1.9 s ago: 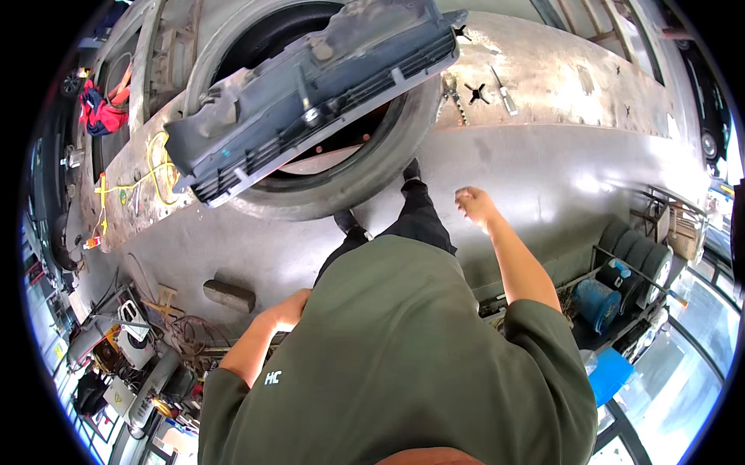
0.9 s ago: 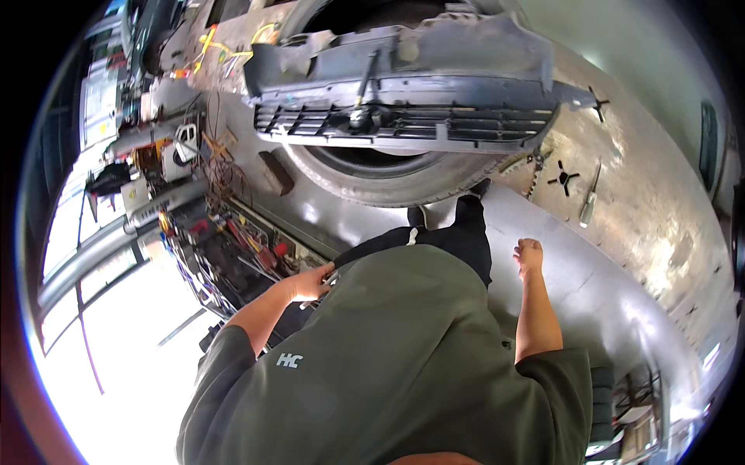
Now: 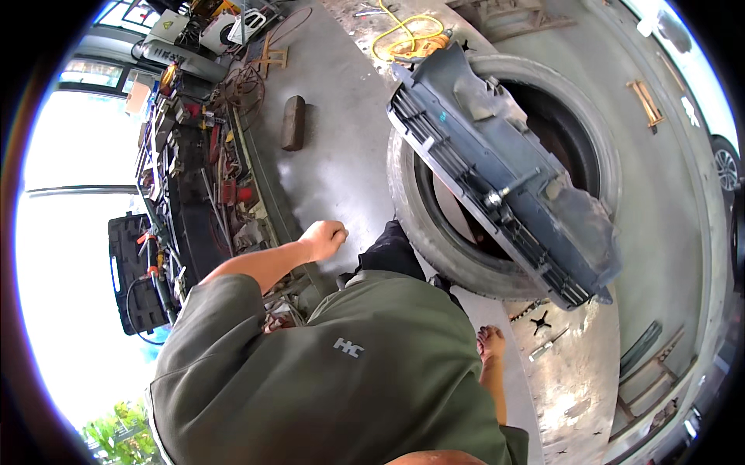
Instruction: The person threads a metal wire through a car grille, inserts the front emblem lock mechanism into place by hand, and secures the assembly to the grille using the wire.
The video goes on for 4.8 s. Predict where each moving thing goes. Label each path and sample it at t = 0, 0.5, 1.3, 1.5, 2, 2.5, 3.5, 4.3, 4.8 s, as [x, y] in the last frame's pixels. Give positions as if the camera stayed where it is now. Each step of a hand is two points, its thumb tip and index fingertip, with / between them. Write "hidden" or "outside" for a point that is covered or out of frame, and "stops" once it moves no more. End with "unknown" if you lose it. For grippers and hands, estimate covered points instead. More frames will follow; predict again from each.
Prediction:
thin metal wire: hidden hidden hidden hidden hidden hidden hidden [327, 112] [453, 254]
left hand: [343, 234]/[340, 238] [346, 172]/[349, 166] [423, 88]/[418, 88] [423, 91]/[419, 92] [408, 110]/[403, 108] [417, 112]/[423, 94] [394, 128]/[406, 116] [328, 127]/[333, 127] [416, 237]/[423, 245]
right hand: [489, 326]/[487, 326] [444, 322]/[445, 319] [405, 360]/[407, 360] [412, 360]/[413, 361] [419, 337]/[422, 338] [418, 332]/[419, 334] [420, 335]/[416, 335] [430, 329]/[429, 327] [445, 250]/[447, 235]

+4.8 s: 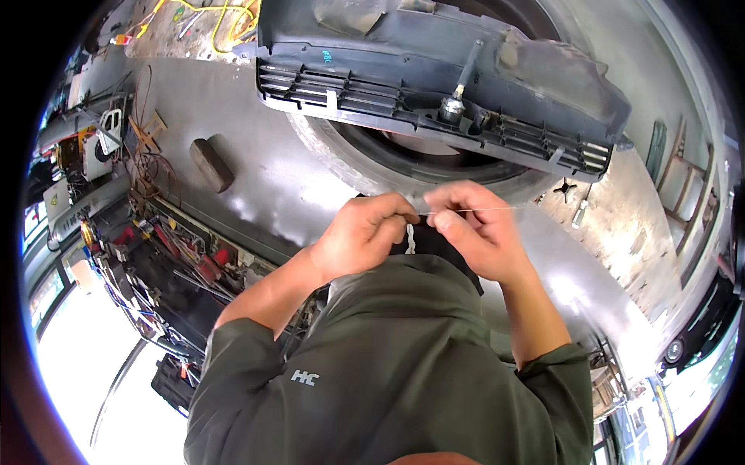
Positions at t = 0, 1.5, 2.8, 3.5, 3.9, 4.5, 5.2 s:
thin metal wire: [448, 212] [449, 161] [446, 162] [448, 161] [447, 161] [436, 157] [419, 144]
left hand: [393, 217]/[407, 219] [441, 157]/[453, 158] [422, 157]/[426, 159] [432, 157]/[434, 159] [434, 157]/[430, 158] [440, 151]/[454, 133] [414, 127]/[427, 123]
right hand: [438, 221]/[428, 200] [498, 151]/[485, 147] [463, 166]/[463, 162] [464, 148]/[457, 165] [457, 156]/[456, 167] [437, 158]/[436, 173] [474, 107]/[473, 112]

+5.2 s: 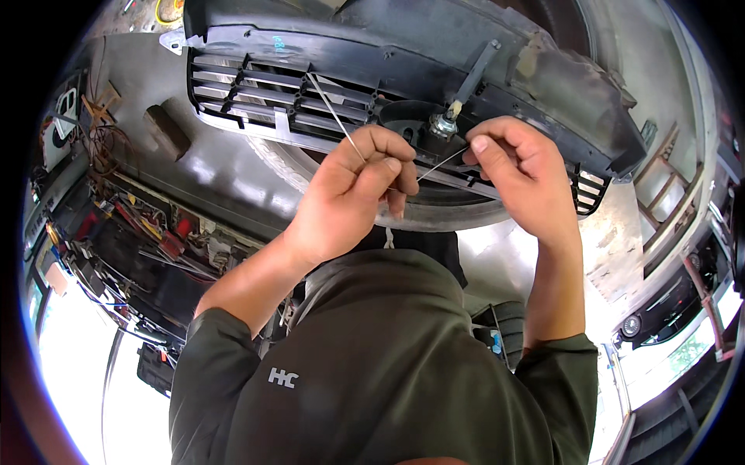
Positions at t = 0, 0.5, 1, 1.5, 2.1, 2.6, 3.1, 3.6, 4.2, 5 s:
thin metal wire: [396, 186] [379, 160] [356, 145] [356, 146] [353, 144] [361, 141] [360, 140] [375, 137] [355, 112] [355, 116]
metal lock cylinder with gray rod: [447, 120] [447, 120] [455, 121] [458, 128] [452, 125] [456, 127] [459, 123] [499, 148] [498, 164] [493, 164]
left hand: [392, 163]/[408, 160] [405, 157]/[429, 140] [362, 143]/[378, 139] [353, 145]/[371, 142] [353, 143]/[367, 141] [355, 144]/[369, 141] [354, 143]/[367, 142] [355, 142]/[369, 142] [352, 111]/[355, 112] [353, 113]/[358, 109]
right hand: [473, 145]/[469, 146] [468, 127]/[481, 105] [461, 112]/[471, 109] [455, 111]/[463, 123] [442, 131]/[453, 110] [442, 142]/[467, 139] [447, 128]/[454, 117] [495, 156]/[500, 129] [506, 174]/[516, 144] [500, 174]/[509, 146]

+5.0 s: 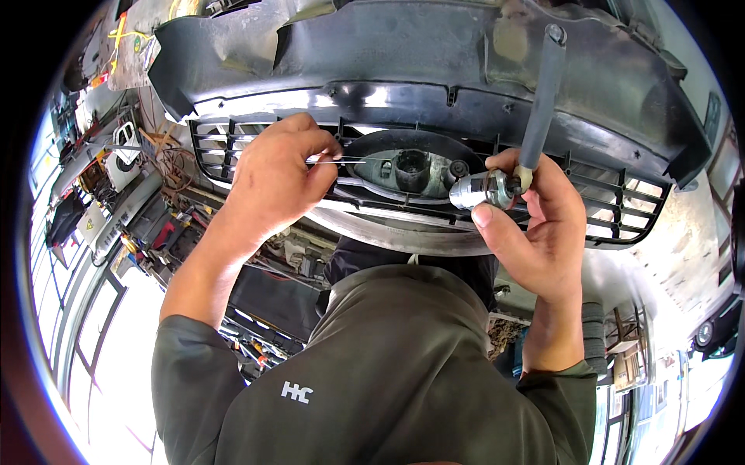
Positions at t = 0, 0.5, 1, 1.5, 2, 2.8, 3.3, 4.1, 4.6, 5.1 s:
thin metal wire: [326, 160] [325, 158] [328, 159] [323, 147] [312, 141] [344, 142] [328, 150] [349, 159] [358, 160] [361, 161]
metal lock cylinder with gray rod: [491, 188] [490, 187] [493, 194] [624, 288] [590, 193] hidden hidden hidden hidden hidden
left hand: [322, 159]/[330, 152] [321, 154]/[332, 149] [323, 156]/[333, 148] [312, 147]/[321, 143] [299, 141]/[310, 139] [322, 145]/[329, 138] [321, 151]/[330, 143] [332, 152]/[338, 142] stops
right hand: [479, 211]/[494, 169] [480, 210]/[493, 172] [482, 217]/[497, 170] [621, 295]/[625, 271] [577, 196]/[583, 196] [578, 197]/[592, 190] [587, 200]/[601, 192] [606, 224]/[624, 220] [606, 225]/[624, 217] [605, 224]/[621, 215]

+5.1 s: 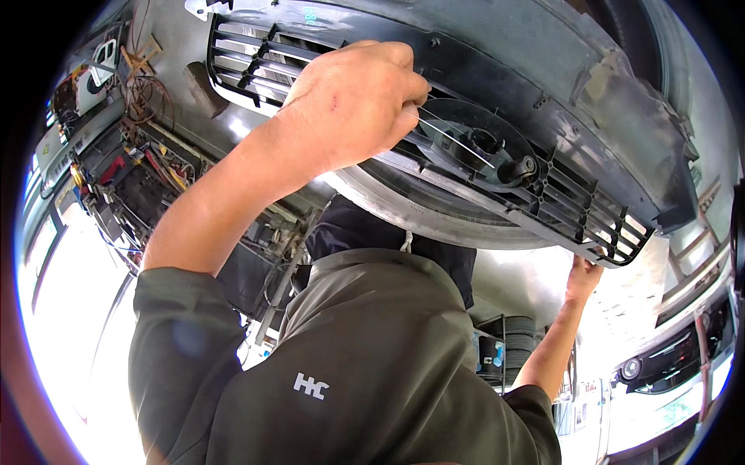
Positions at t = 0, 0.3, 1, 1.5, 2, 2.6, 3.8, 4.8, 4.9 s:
thin metal wire: [428, 122] [427, 123] [416, 112] [388, 117] [402, 115] [415, 113] [421, 119] [471, 131] [472, 131]
left hand: [399, 106]/[406, 97] [402, 106]/[409, 98] [402, 106]/[413, 100] [387, 108]/[404, 102] [393, 111]/[413, 108] [410, 122]/[424, 117] [412, 121]/[426, 112] [433, 121]/[440, 114] [434, 121]/[441, 113]
right hand: [580, 248]/[593, 244] [578, 248]/[591, 243] [571, 247]/[589, 244] [565, 244]/[580, 243] [544, 244]/[556, 241] [536, 245]/[549, 241] [542, 244]/[551, 241] [558, 254]/[569, 246] [558, 254]/[570, 246]

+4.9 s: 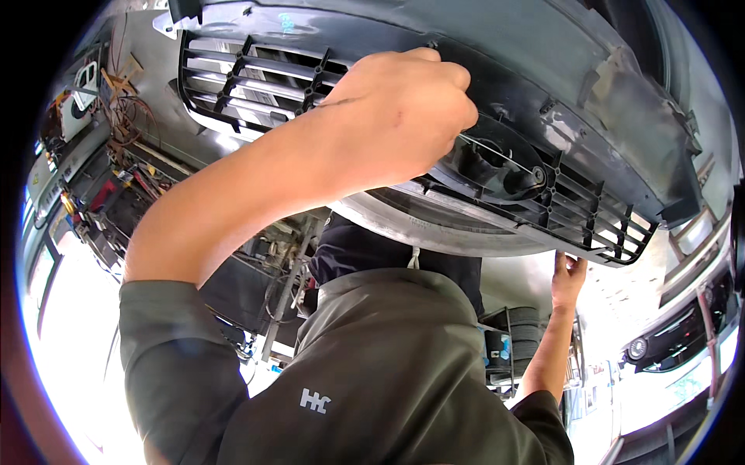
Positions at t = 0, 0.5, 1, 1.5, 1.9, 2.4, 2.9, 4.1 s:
thin metal wire: [475, 142] [487, 150] [392, 143] [429, 274] [433, 273] [431, 276] [432, 279] [373, 184]
left hand: [433, 133]/[440, 124] [444, 136]/[440, 132] [362, 138]/[378, 122] [429, 267]/[432, 254] [433, 270]/[443, 252] [434, 269]/[440, 254] [435, 268]/[444, 253] [386, 206]/[402, 193]
right hand: [561, 250]/[572, 241] [562, 253]/[574, 243] [565, 257]/[566, 234] [485, 164]/[484, 147] [497, 161]/[490, 151] [503, 161]/[498, 128] [493, 138]/[497, 129] [512, 183]/[526, 123]

